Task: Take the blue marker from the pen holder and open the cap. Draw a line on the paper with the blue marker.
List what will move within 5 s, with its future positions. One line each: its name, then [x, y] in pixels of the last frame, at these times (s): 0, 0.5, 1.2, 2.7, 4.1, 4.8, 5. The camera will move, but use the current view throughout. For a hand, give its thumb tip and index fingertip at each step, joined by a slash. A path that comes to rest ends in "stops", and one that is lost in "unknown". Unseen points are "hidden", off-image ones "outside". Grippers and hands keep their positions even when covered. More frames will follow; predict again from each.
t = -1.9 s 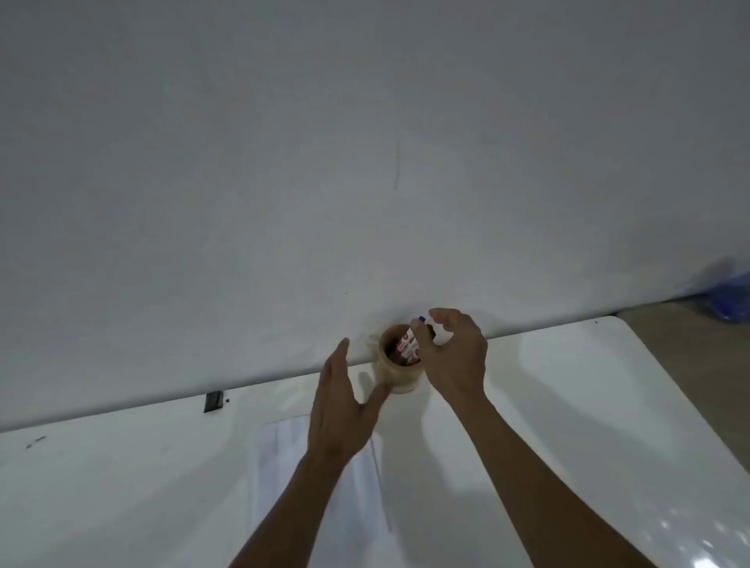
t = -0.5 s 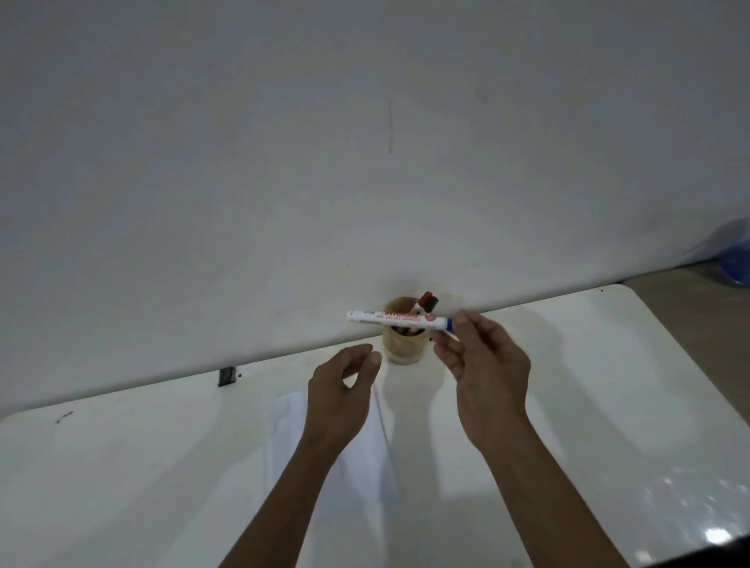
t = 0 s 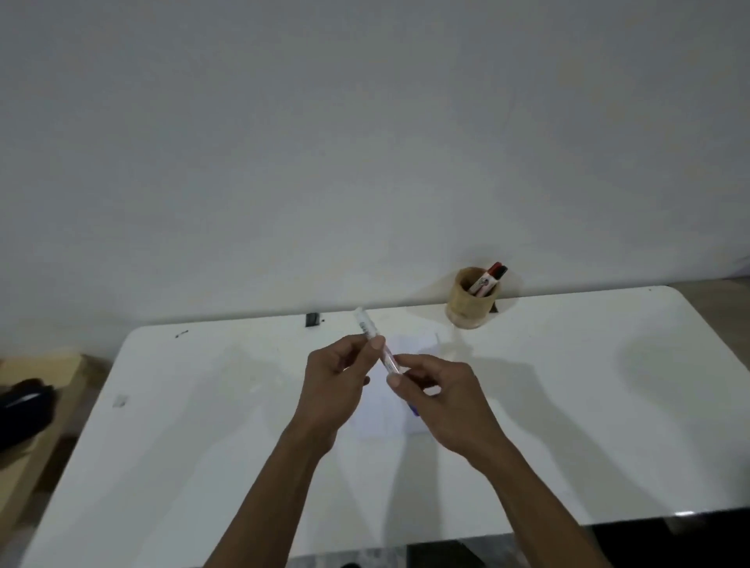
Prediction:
blue marker: [386, 357] [410, 382] [436, 327] [391, 346] [385, 352] [395, 330] [400, 327]
blue marker cap: [414, 409] [359, 407] hidden [315, 339] stops
left hand: [377, 336]/[388, 340] [356, 415]/[358, 406] [337, 374]/[341, 379] [362, 410]/[352, 378] [357, 409]/[346, 373] [357, 400]/[342, 366] [323, 355]/[306, 341]
right hand: [391, 377]/[389, 362] [380, 393]/[388, 383] [420, 327]/[417, 328] [363, 352]/[371, 350] [357, 356]/[371, 358] [366, 336]/[375, 330] [369, 335]/[378, 329]

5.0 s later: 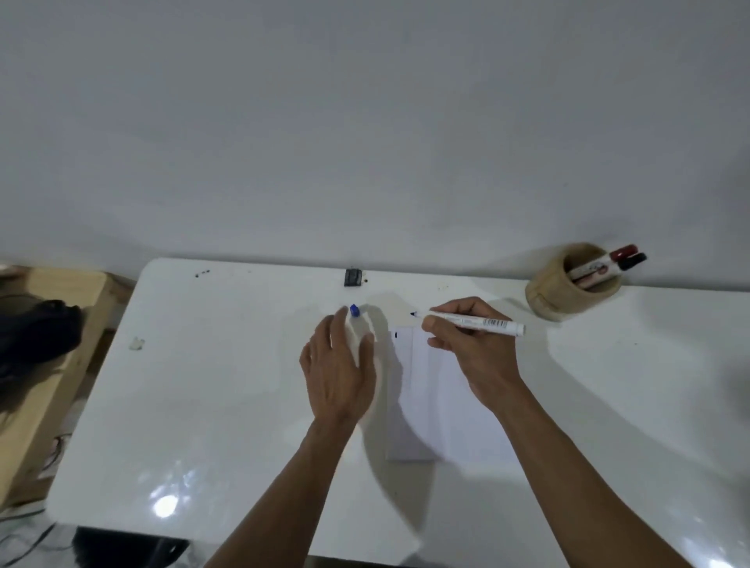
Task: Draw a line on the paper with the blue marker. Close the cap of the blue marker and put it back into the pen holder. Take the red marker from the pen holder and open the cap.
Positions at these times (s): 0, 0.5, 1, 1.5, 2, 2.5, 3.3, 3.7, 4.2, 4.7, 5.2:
blue marker: [471, 322] [492, 325] [486, 375] [501, 492] [552, 406] [709, 266] [612, 277] [610, 270] stops
blue marker cap: [354, 310] [390, 317] [404, 365] [416, 457] [537, 376] outside [627, 268] [631, 257] stops
red marker: [601, 262] [601, 262] [601, 262] [601, 262] [601, 262] [601, 262] [601, 262] [596, 262] [682, 234] [694, 380] [514, 389]
red marker cap: [623, 253] [623, 253] [623, 253] [623, 253] [623, 253] [623, 253] [623, 253] [624, 245] [592, 279] [552, 321] [501, 376]
left hand: [363, 335]/[343, 310] [381, 309]/[388, 312] [393, 356]/[410, 356] [408, 452]/[416, 438] [551, 376]/[555, 371] [603, 309]/[550, 254] [604, 304]/[578, 259] [600, 308]/[581, 261] [596, 308]/[572, 259] [567, 308]/[537, 264] [488, 370]/[493, 366]
right hand: [427, 325]/[440, 320] [448, 322]/[459, 321] [426, 368]/[444, 368] [434, 483]/[445, 477] [543, 427]/[556, 393] [721, 257]/outside [606, 277]/[635, 264] [614, 239]/[631, 242] outside [708, 282]/[714, 290] [511, 394]/[524, 380]

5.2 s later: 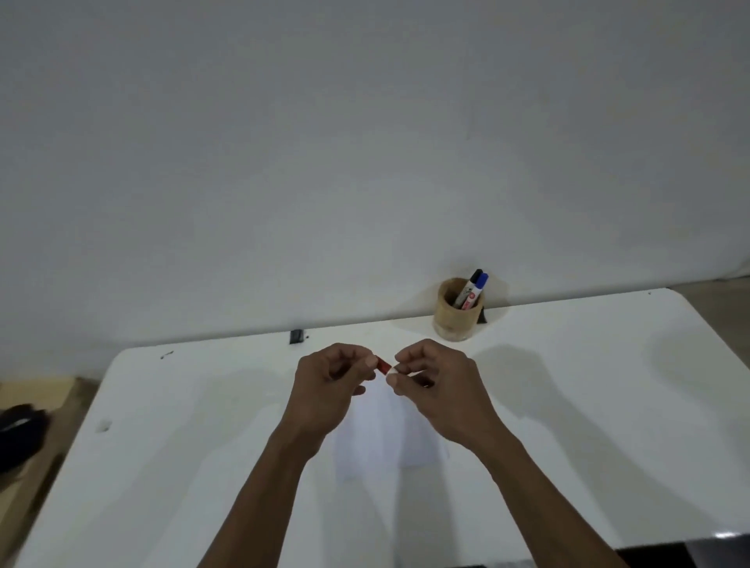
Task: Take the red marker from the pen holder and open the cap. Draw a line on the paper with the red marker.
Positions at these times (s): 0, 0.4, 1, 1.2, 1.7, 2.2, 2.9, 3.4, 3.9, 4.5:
red marker: [396, 375] [332, 446] [360, 447] [409, 399] [402, 378] [395, 366] [373, 366] [371, 366] [371, 367] [381, 349]
red marker cap: [382, 365] [293, 438] [298, 471] [297, 443] [296, 394] [295, 363] stops
left hand: [371, 361]/[376, 359] [281, 437]/[293, 430] [285, 469]/[294, 490] [278, 450]/[282, 463] [289, 373]/[289, 374] [297, 363]/[282, 353] [334, 411]/[329, 388] stops
right hand: [390, 376]/[398, 365] [349, 447]/[357, 430] [335, 446]/[329, 453] [383, 398]/[378, 401] [369, 384]/[379, 380] [364, 374]/[372, 369] [344, 373]/[355, 374] [343, 371]/[354, 372] [341, 374]/[354, 374] [350, 355]/[359, 348]

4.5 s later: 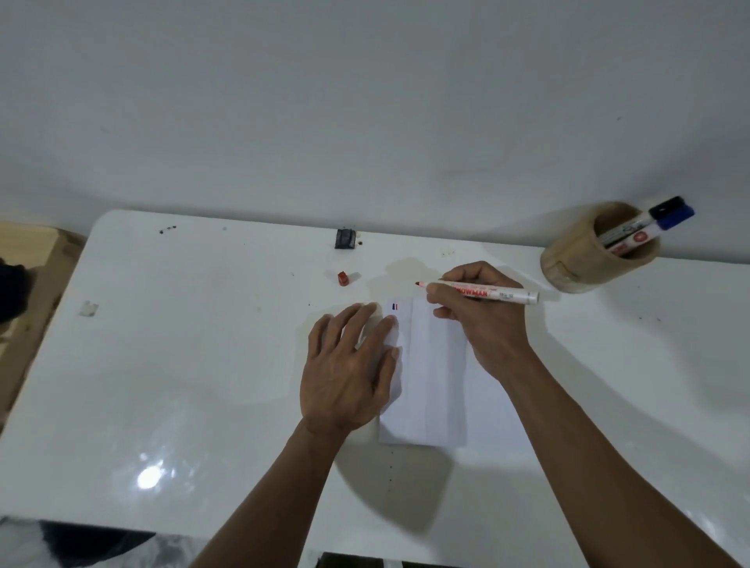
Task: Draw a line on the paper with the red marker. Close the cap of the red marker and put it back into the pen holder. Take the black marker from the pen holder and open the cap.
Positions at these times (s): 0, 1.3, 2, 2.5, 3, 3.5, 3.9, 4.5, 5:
red marker: [482, 292] [477, 399] [544, 556] [659, 364] outside [677, 227] [648, 232] stops
red marker cap: [343, 279] [350, 360] [425, 503] [679, 320] outside [706, 212] [672, 220] stops
black marker: [637, 223] [637, 223] [637, 223] [637, 223] [637, 223] [637, 223] [637, 223] [628, 215] outside
black marker cap: [666, 207] [666, 207] [666, 207] [666, 207] [666, 207] [666, 207] [666, 207] [646, 205] outside
left hand: [389, 349]/[384, 320] [337, 355]/[365, 364] [407, 496]/[441, 504] [672, 331]/[693, 346] [641, 281]/[584, 213] [644, 276]/[614, 221] [637, 273]/[606, 220] [600, 279]/[591, 233] [612, 279]/[589, 224]
right hand: [431, 288]/[448, 283] [424, 387]/[439, 384] outside/[555, 559] [650, 385]/[660, 356] outside [663, 233]/[714, 196] [650, 229]/[688, 210] [631, 208]/[655, 206] outside

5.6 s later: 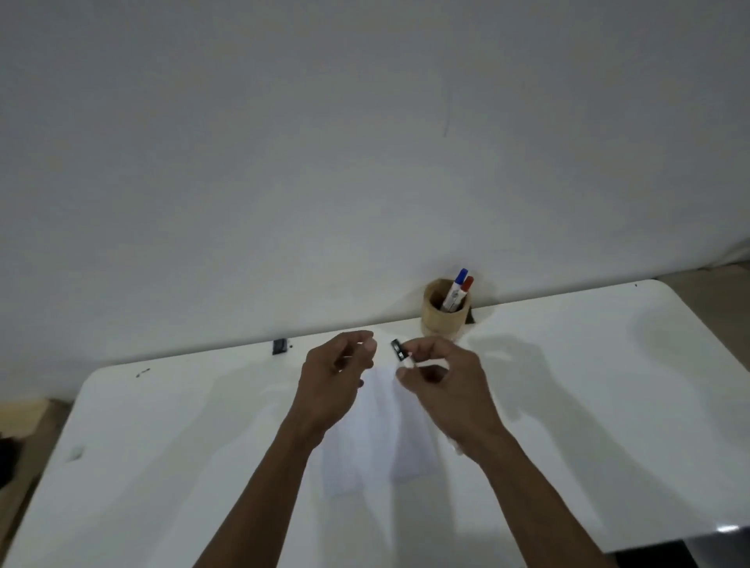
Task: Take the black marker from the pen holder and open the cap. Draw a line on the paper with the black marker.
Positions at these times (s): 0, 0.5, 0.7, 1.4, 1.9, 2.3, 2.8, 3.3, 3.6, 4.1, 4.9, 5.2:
black marker: [412, 370] [272, 482] [276, 485] [356, 403] [378, 374] [376, 369] [361, 375] [362, 377] [362, 376] [363, 376] [366, 370] [366, 371]
black marker cap: [398, 349] [221, 483] [218, 506] [247, 424] [275, 376] [279, 376] [279, 376] [279, 376] [279, 376] [279, 376] [279, 376] [276, 381]
left hand: [370, 343]/[375, 338] [210, 471]/[222, 467] [218, 514]/[224, 504] [254, 424]/[248, 424] [281, 379]/[277, 377] [297, 400]/[282, 385] [324, 424]/[318, 401] [326, 425]/[317, 400] [325, 425]/[316, 401] [325, 424]/[316, 400] [278, 377]/[262, 361] [277, 381]/[279, 379]
right hand: [399, 369]/[403, 353] [272, 499]/[287, 479] [255, 496]/[273, 475] [335, 402]/[333, 402] [349, 373]/[362, 373] [347, 376]/[353, 369] [332, 382]/[344, 382] [334, 379]/[349, 382] [333, 379]/[349, 382] [334, 383]/[348, 385] [334, 374]/[341, 367] [334, 375]/[341, 370]

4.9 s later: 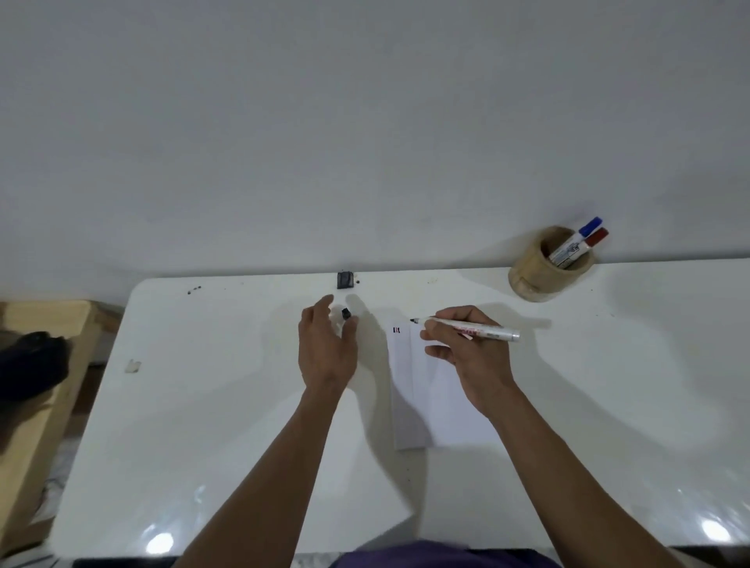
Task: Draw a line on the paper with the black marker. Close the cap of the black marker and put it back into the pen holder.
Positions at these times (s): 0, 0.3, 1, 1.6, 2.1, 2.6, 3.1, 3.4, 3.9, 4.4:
black marker: [468, 328] [466, 328] [442, 425] [432, 508] [428, 487] [618, 369] [635, 231] [589, 247] stops
black marker cap: [346, 314] [344, 320] [357, 407] [352, 487] [394, 462] [641, 320] [663, 209] [602, 239] stops
left hand: [351, 317]/[331, 296] [348, 321]/[348, 318] [351, 404]/[367, 408] [345, 489]/[363, 488] [381, 457]/[396, 460] [561, 338]/[549, 312] [572, 288]/[526, 237] [586, 282]/[553, 242] [580, 283]/[551, 243] [560, 289]/[511, 241]
right hand: [428, 327]/[439, 320] [427, 327]/[437, 323] [378, 416]/[394, 418] [366, 503]/[379, 495] [431, 506]/[446, 502] [611, 355]/[660, 299] [637, 226]/[673, 197] [593, 248]/[607, 230] [582, 247]/[610, 224] [595, 252]/[624, 227]

